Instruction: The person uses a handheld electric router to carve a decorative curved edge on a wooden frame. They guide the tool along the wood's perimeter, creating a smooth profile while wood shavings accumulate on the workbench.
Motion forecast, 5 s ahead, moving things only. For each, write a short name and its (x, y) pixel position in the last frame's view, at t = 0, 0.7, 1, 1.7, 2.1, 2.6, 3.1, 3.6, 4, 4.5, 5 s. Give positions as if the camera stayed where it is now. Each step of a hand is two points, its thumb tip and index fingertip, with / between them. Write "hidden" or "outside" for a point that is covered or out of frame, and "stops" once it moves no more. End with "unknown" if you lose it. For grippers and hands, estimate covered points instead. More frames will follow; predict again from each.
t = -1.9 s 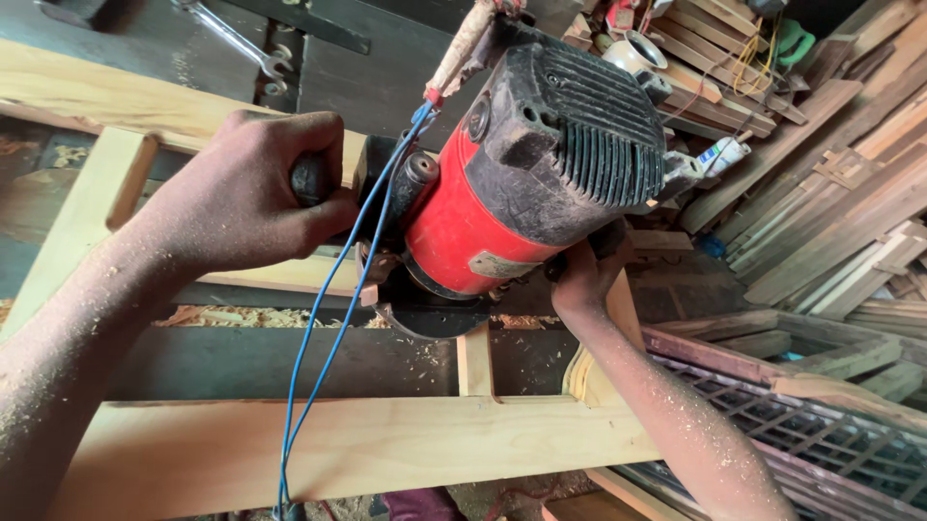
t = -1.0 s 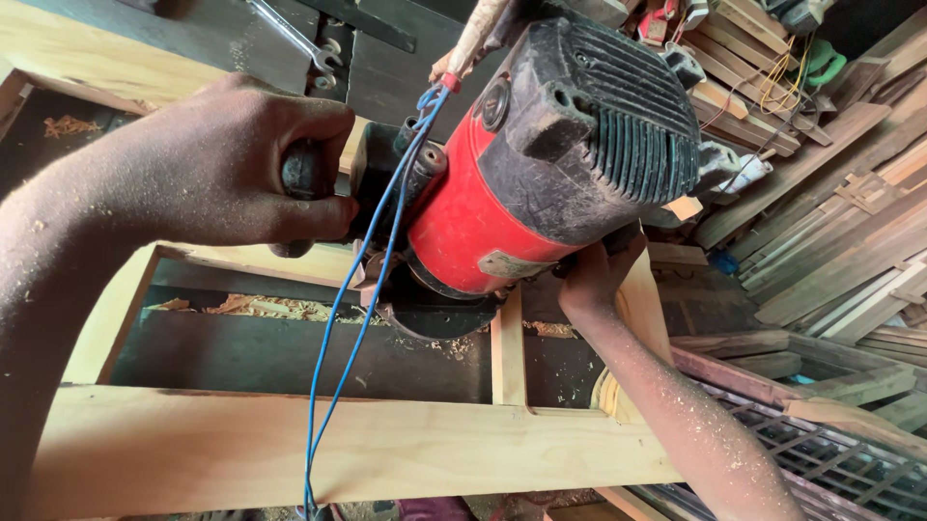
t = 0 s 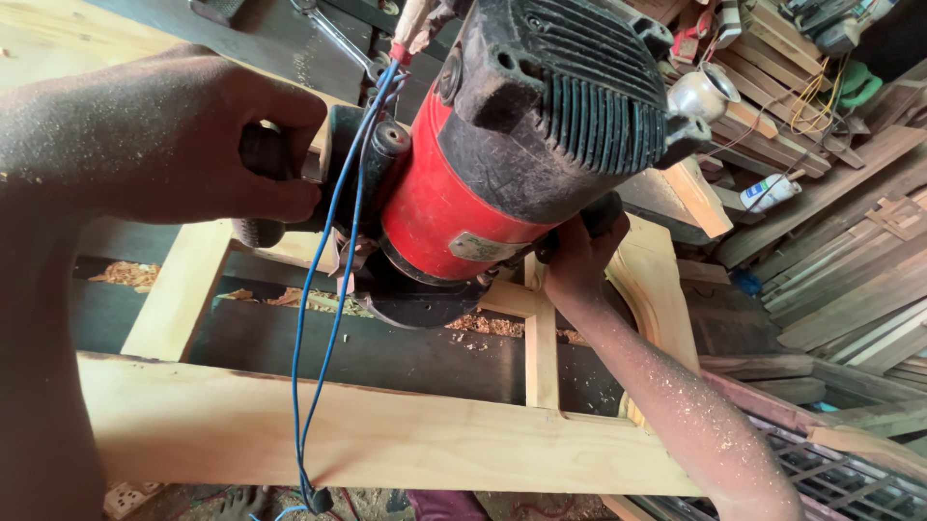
red and black electric router: (490, 159) (434, 130) (414, 123) (376, 107) (365, 101) (341, 94) (314, 95) (318, 41) (333, 14) outside outside
left hand: (315, 203)/(269, 187) (243, 169)/(205, 150) (224, 161)/(188, 135) (194, 136)/(127, 104) (157, 132)/(108, 109) (119, 130)/(72, 86) outside/(7, 85) outside/(25, 52) outside outside outside
right hand: (569, 203)/(594, 198) (525, 183)/(545, 173) (514, 173)/(529, 165) (485, 151)/(482, 159) (477, 147)/(474, 152) (460, 141)/(459, 150) (441, 134)/(444, 143) (443, 106)/(447, 116) (454, 86)/(453, 95) (446, 66)/(450, 82) (446, 69)/(457, 89)

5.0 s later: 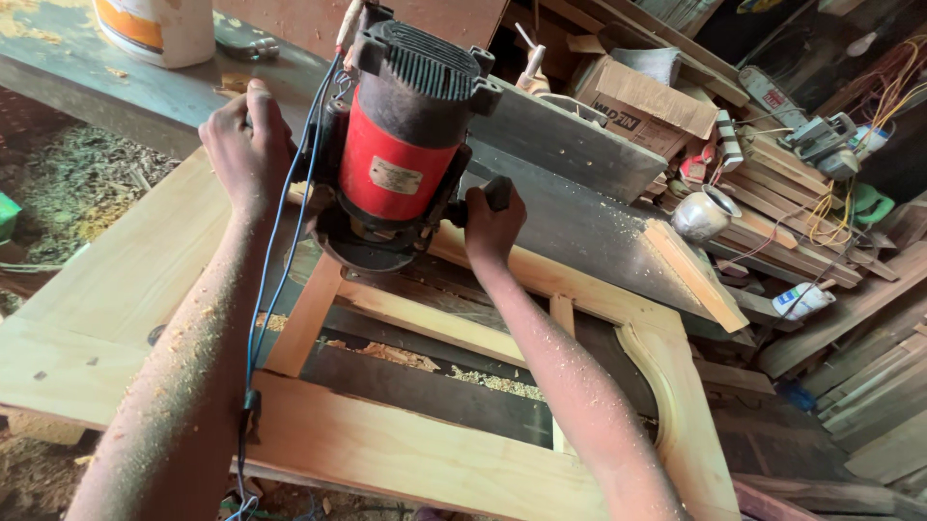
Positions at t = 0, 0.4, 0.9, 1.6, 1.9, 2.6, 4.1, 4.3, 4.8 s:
red and black electric router: (398, 140) (399, 145) (436, 166) (490, 193) (499, 200) (526, 207) (592, 239) (597, 238) (602, 236)
left hand: (251, 80)/(277, 130) (256, 87)/(271, 137) (330, 130)/(307, 163) (402, 156)/(371, 186) (416, 160)/(385, 192) (431, 163)/(414, 201) (535, 246)/(492, 219) (543, 243)/(504, 219) (522, 203)/(507, 225)
right hand: (476, 194)/(483, 206) (475, 195)/(481, 208) (500, 205)/(502, 217) (547, 229)/(549, 237) (555, 234)/(558, 244) (578, 241)/(582, 252) (636, 269)/(637, 279) stops

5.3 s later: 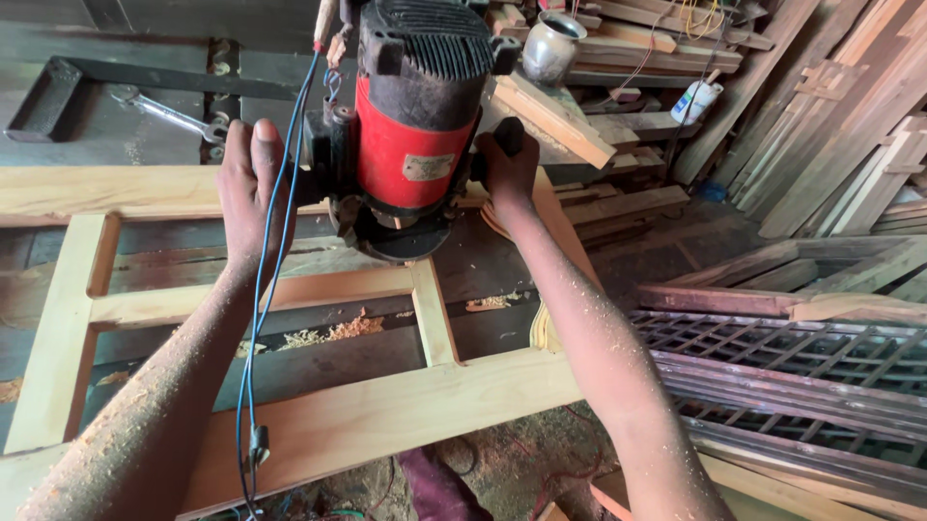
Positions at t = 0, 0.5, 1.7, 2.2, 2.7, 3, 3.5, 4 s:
red and black electric router: (411, 127) (419, 140) (430, 165) (429, 156) (425, 145) (421, 135) (420, 121) (424, 121)
left hand: (263, 125)/(267, 162) (276, 141)/(272, 176) (287, 159)/(284, 199) (285, 146)/(285, 191) (288, 133)/(288, 181) (288, 118)/(287, 169) (281, 106)/(287, 154) (285, 115)/(288, 166)
right hand: (481, 139)/(488, 153) (481, 153)/(490, 157) (494, 198)/(493, 170) (498, 212)/(499, 182) (495, 206)/(502, 179) (494, 198)/(502, 173) (493, 187)/(504, 158) (484, 174)/(501, 148)

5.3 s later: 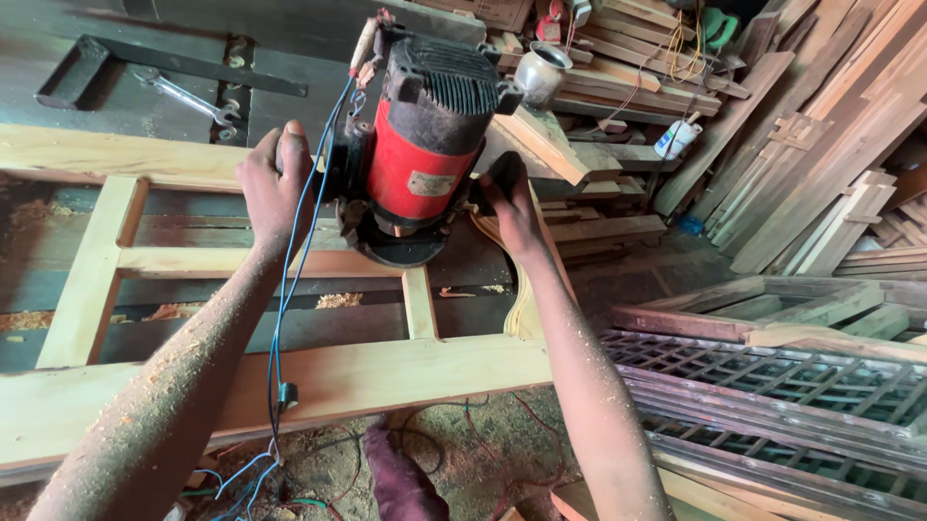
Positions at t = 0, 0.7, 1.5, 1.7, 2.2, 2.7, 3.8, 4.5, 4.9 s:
red and black electric router: (424, 149) (420, 162) (418, 167) (417, 166) (417, 174) (424, 175) (422, 135) (412, 113) (411, 107)
left hand: (295, 123)/(293, 168) (278, 135)/(284, 181) (270, 140)/(277, 187) (267, 141)/(274, 191) (267, 147)/(270, 196) (275, 150)/(277, 196) (289, 97)/(298, 147) (279, 70)/(289, 124) (274, 69)/(283, 124)
right hand: (487, 180)/(495, 161) (479, 182)/(484, 184) (479, 191)/(484, 185) (479, 194)/(483, 190) (478, 199)/(482, 196) (484, 197)/(488, 197) (488, 164)/(496, 171) (481, 146)/(489, 151) (480, 132)/(485, 146)

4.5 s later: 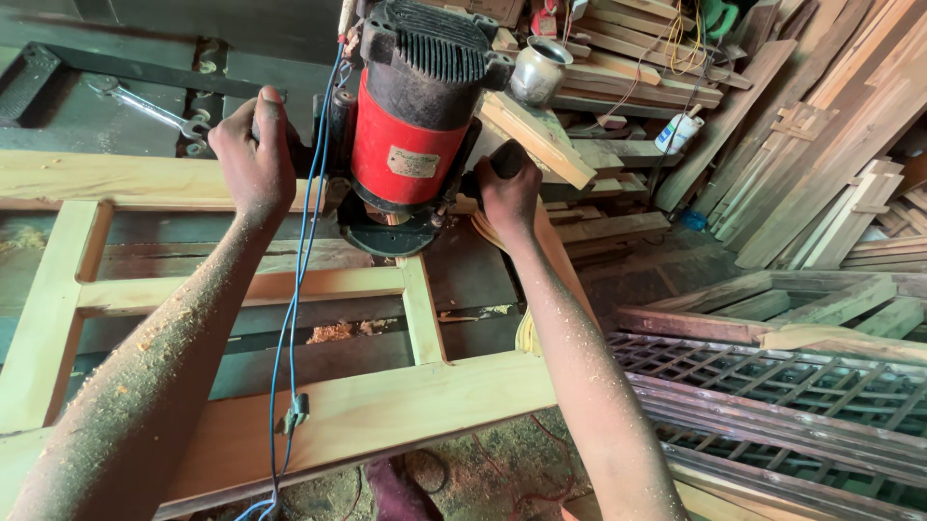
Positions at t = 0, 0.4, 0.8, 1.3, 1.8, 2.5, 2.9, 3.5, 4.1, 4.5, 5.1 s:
red and black electric router: (411, 127) (411, 122) (407, 119) (419, 160) (423, 181) (422, 181) (414, 185) (396, 184) (390, 181) (375, 181) (358, 174)
left hand: (269, 87)/(281, 142) (264, 86)/(274, 143) (257, 84)/(265, 142) (276, 128)/(279, 181) (274, 151)/(279, 204) (264, 137)/(275, 191) (259, 149)/(268, 194) (248, 148)/(261, 192) (237, 155)/(247, 190) (220, 157)/(230, 186) (189, 135)/(223, 169)
right hand: (484, 158)/(492, 164) (482, 145)/(487, 158) (481, 151)/(488, 149) (482, 199)/(490, 194) (490, 228)/(493, 205) (501, 252)/(485, 213) (496, 251)/(480, 212) (482, 249)/(469, 213) (471, 248)/(472, 220) (460, 248)/(455, 218) (445, 246)/(456, 219)

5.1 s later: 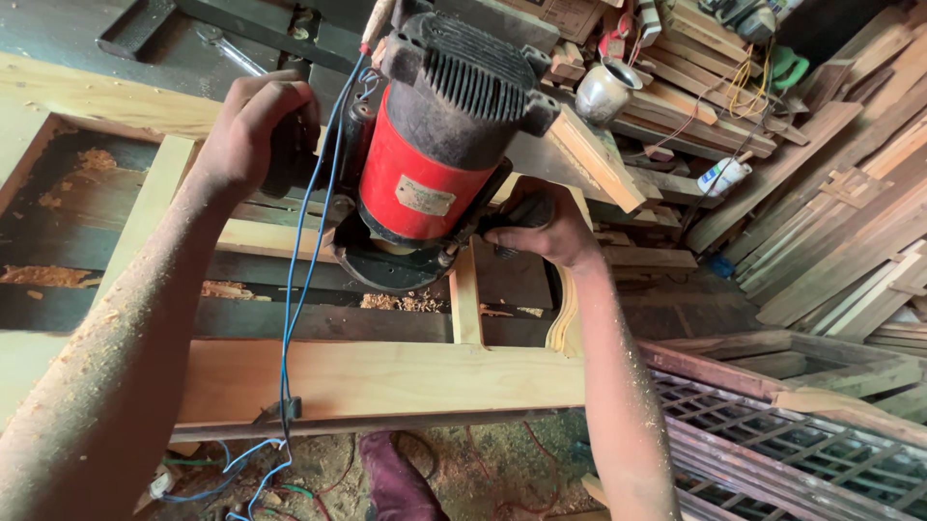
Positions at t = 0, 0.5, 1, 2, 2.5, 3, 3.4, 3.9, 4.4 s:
red and black electric router: (430, 156) (468, 170) (511, 183) (490, 181) (453, 178) (441, 173) (433, 177) (441, 168) (436, 164)
left hand: (291, 89)/(309, 127) (333, 107)/(332, 148) (396, 112)/(376, 168) (373, 149)/(358, 179) (328, 150)/(323, 167) (314, 140)/(307, 153) (306, 141)/(341, 114) (310, 107)/(354, 111) (296, 92)/(324, 106)
right hand: (494, 242)/(509, 219) (524, 243)/(532, 218) (555, 245)/(555, 213) (539, 245)/(540, 208) (514, 242)/(523, 216) (504, 245)/(515, 219) (498, 245)/(513, 220) (502, 239)/(517, 215) (499, 231)/(513, 208)

